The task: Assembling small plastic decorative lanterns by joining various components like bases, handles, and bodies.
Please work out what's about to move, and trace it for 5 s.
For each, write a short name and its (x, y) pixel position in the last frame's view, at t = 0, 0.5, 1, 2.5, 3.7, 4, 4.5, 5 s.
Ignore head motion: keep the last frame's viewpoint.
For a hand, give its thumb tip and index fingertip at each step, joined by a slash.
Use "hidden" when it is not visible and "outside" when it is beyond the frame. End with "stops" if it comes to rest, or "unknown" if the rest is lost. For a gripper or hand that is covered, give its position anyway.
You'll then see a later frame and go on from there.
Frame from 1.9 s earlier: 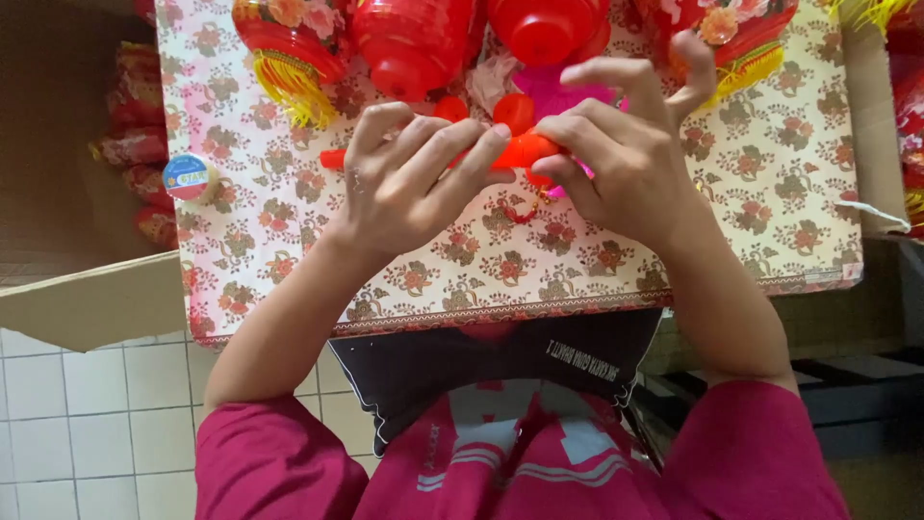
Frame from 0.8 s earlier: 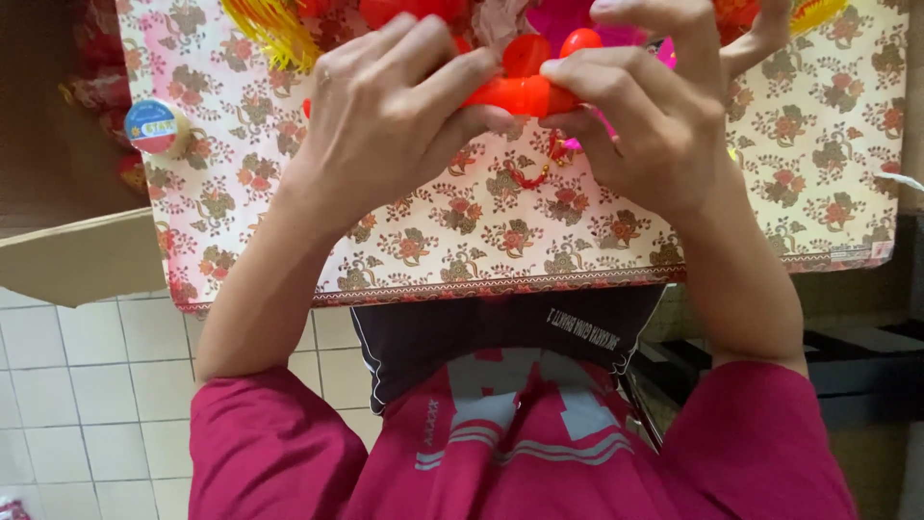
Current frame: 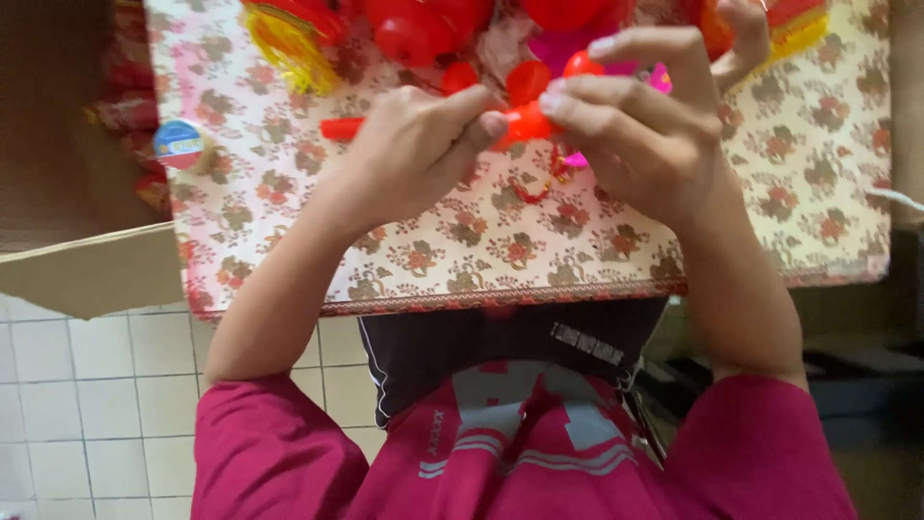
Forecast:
red plastic handle tube: (469, 133) (472, 116) (416, 47) (492, 121) (506, 134) (481, 133) (480, 114) (382, 108)
red cone-shaped handle cap: (537, 120) (540, 110) (536, 116) (499, 200) stops
blue and white battery: hidden hidden hidden hidden (673, 99) (566, 132) hidden hidden
left hand: (499, 121)/(495, 130) (509, 112)/(515, 87) (424, 30)/(455, 33) (527, 127)/(529, 87) (524, 153)/(533, 100) (530, 168)/(506, 106) (494, 150)/(505, 103) (435, 79)/(413, 91)
right hand: (538, 121)/(545, 104) (527, 110)/(545, 109) (517, 125)/(542, 106) (715, 61)/(692, 52) (654, 138)/(731, 132) (561, 173)/(613, 151) (550, 131)/(540, 115) (652, 116)/(666, 82)

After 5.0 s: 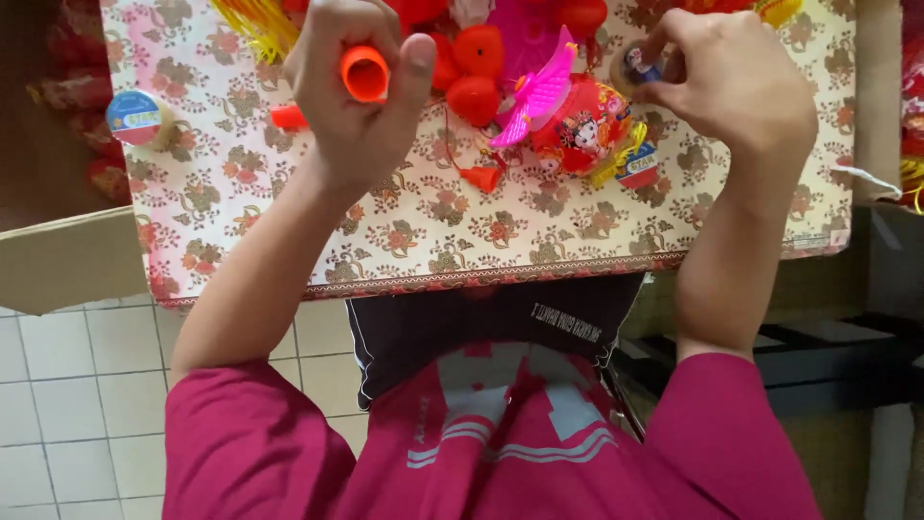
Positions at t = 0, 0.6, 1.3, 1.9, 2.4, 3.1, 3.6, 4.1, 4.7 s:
red plastic handle tube: (364, 75) (499, 96) (283, 54) (398, 62) (458, 67) (460, 86) (458, 80) (457, 73) (450, 59)
red cone-shaped handle cap: (481, 178) (481, 178) (505, 163) (536, 144) outside (536, 88) (519, 72) (523, 62) (529, 54)
small red lantern with pink roof: (573, 123) (573, 123) (573, 123) (581, 125) (587, 127) (569, 147) (561, 142) stops
blue and white battery: (641, 66) (587, 93) (276, 55) (413, 59) (484, 61) (508, 73) hidden hidden hidden
left hand: (420, 43)/(396, 58) (530, 106)/(530, 57) (301, 58)/(354, 77) (457, 81)/(448, 55) (476, 78)/(490, 46) (520, 117)/(509, 46) (506, 99)/(503, 35) (504, 97)/(482, 41) (493, 80)/(454, 22)
right hand: (633, 95)/(646, 60) (609, 107)/(656, 76) (505, 176)/(451, 167) (485, 163)/(501, 147) outside (568, 53)/(531, 13) (509, 70)/(516, 33) (520, 54)/(511, 56) (528, 57)/(534, 38)

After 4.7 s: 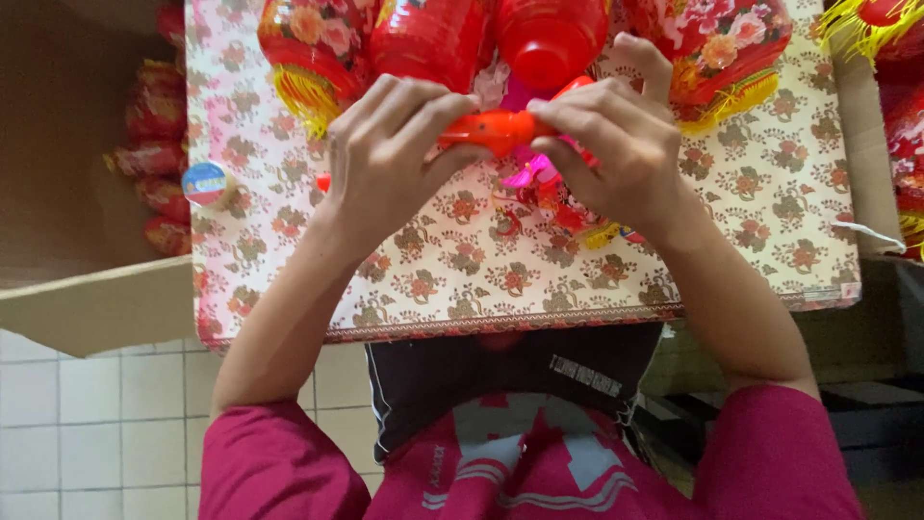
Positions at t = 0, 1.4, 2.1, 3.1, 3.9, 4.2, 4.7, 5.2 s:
red plastic handle tube: (465, 131) (466, 130) (479, 128) (442, 57) (434, 63) (436, 63) (430, 60) (443, 115)
red cone-shaped handle cap: (530, 127) (529, 124) (527, 129) (467, 3) (451, 7) (453, 7) (448, 17) (489, 117)
small red lantern with pink roof: (566, 195) (564, 193) (563, 196) (582, 161) (582, 100) (582, 100) (587, 101) (628, 146)
left hand: (500, 147)/(468, 104) (488, 127)/(475, 110) (476, 111)/(489, 90) (431, 73)/(429, 17) (428, 85)/(435, 27) (428, 84)/(431, 26) (429, 82)/(439, 30) (449, 118)/(462, 93)
right hand: (529, 129)/(534, 115) (534, 126)/(535, 112) (511, 138)/(523, 114) (557, 158)/(581, 29) (618, 70)/outside (617, 69)/outside (616, 70)/outside (604, 156)/(586, 92)

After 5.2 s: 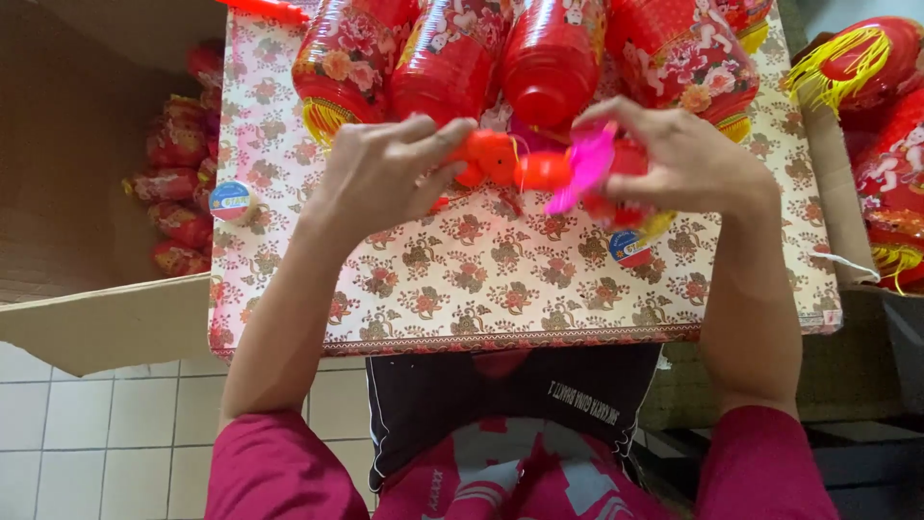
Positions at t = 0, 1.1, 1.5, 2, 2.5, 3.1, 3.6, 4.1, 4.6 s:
red plastic handle tube: (455, 149) (471, 184) (475, 170) (474, 170) (471, 177) (489, 180) (497, 177) (409, 97) (444, 135)
red cone-shaped handle cap: (495, 152) (526, 184) (528, 174) (533, 172) (528, 178) (521, 174) (520, 162) (488, 200) (450, 213)
small red lantern with pink roof: (618, 181) (645, 200) stops
blue and white battery: hidden hidden hidden hidden hidden hidden hidden (411, 83) (454, 116)
left hand: (460, 151)/(472, 130) (526, 187)/(511, 166) (504, 156)/(505, 152) (506, 158)/(500, 148) (522, 197)/(494, 159) (519, 198)/(506, 160) (507, 193)/(505, 169) (404, 90)/(425, 79) (435, 113)/(465, 111)
right hand: (596, 187)/(579, 134) (511, 185)/(529, 169) (509, 181)/(527, 160) (513, 183)/(528, 152) (514, 191)/(525, 161) (507, 178)/(515, 170) (506, 169)/(502, 152) (486, 201)/(490, 197) (582, 248)/(599, 129)

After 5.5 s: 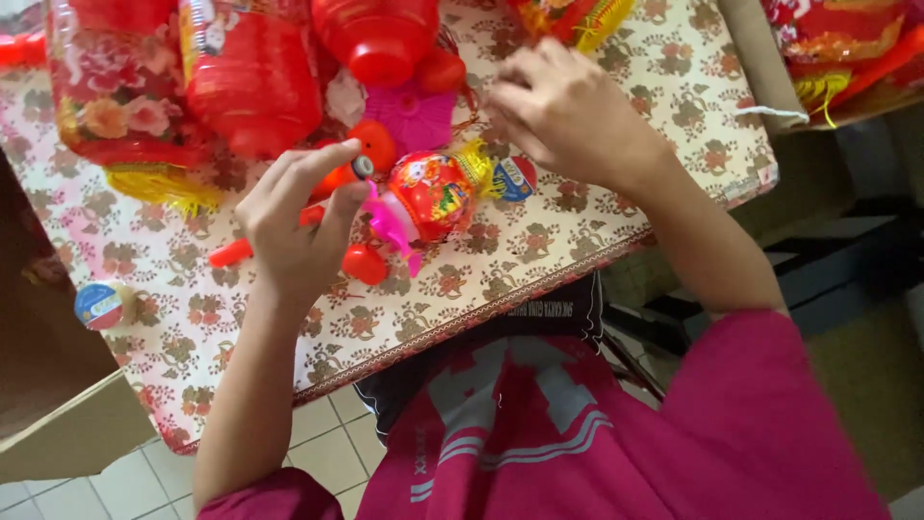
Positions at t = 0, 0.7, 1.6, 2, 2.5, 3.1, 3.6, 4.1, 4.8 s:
red plastic handle tube: (332, 182) (240, 185) (312, 154) (404, 75) (319, 121) (191, 182) (123, 226) (187, 238) (312, 235)
red cone-shaped handle cap: (310, 264) (310, 264) (310, 264) (310, 264) (310, 264) (310, 264) (310, 264) (301, 304) (362, 206)
blue and white battery: hidden hidden hidden hidden (525, 54) (515, 96) stops
blue and white battery: (362, 166) (499, 83) hidden hidden (512, 98) stops
left hand: (367, 179)/(354, 149) (249, 208)/(227, 180) (400, 104)/(395, 135) (376, 72)/(392, 117) (324, 130)/(319, 104) (206, 193)/(183, 178) (94, 247)/(115, 200) (183, 234)/(206, 202) (365, 229)/(317, 193)
right hand: (486, 120)/(487, 96) (521, 67)/(508, 76) (444, 118)/(398, 132) (451, 116)/(428, 115) (546, 52)/(581, 83) (528, 124)/(538, 92) (320, 286)/(305, 293) (314, 302)/(323, 319) (372, 205)/(355, 194)

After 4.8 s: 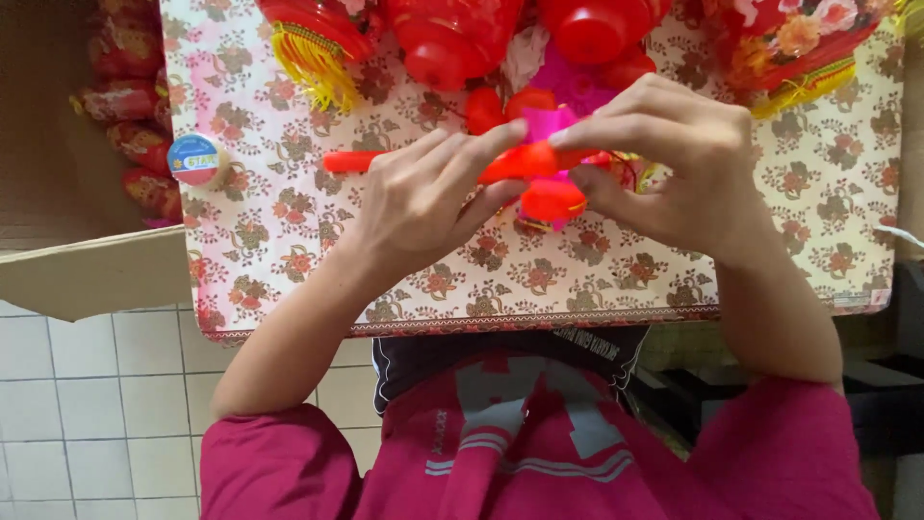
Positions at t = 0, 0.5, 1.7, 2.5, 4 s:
red plastic handle tube: (484, 168) (484, 168) (479, 145) (488, 138) (496, 146)
left hand: (529, 183)/(516, 128) (516, 191)/(506, 153) (503, 159)/(489, 114) (481, 145)/(481, 98) (530, 185)/(501, 102)
right hand: (561, 162)/(557, 143) (552, 162)/(549, 152) (561, 165)/(572, 133) (556, 161)/(562, 119) (545, 179)/(559, 142)

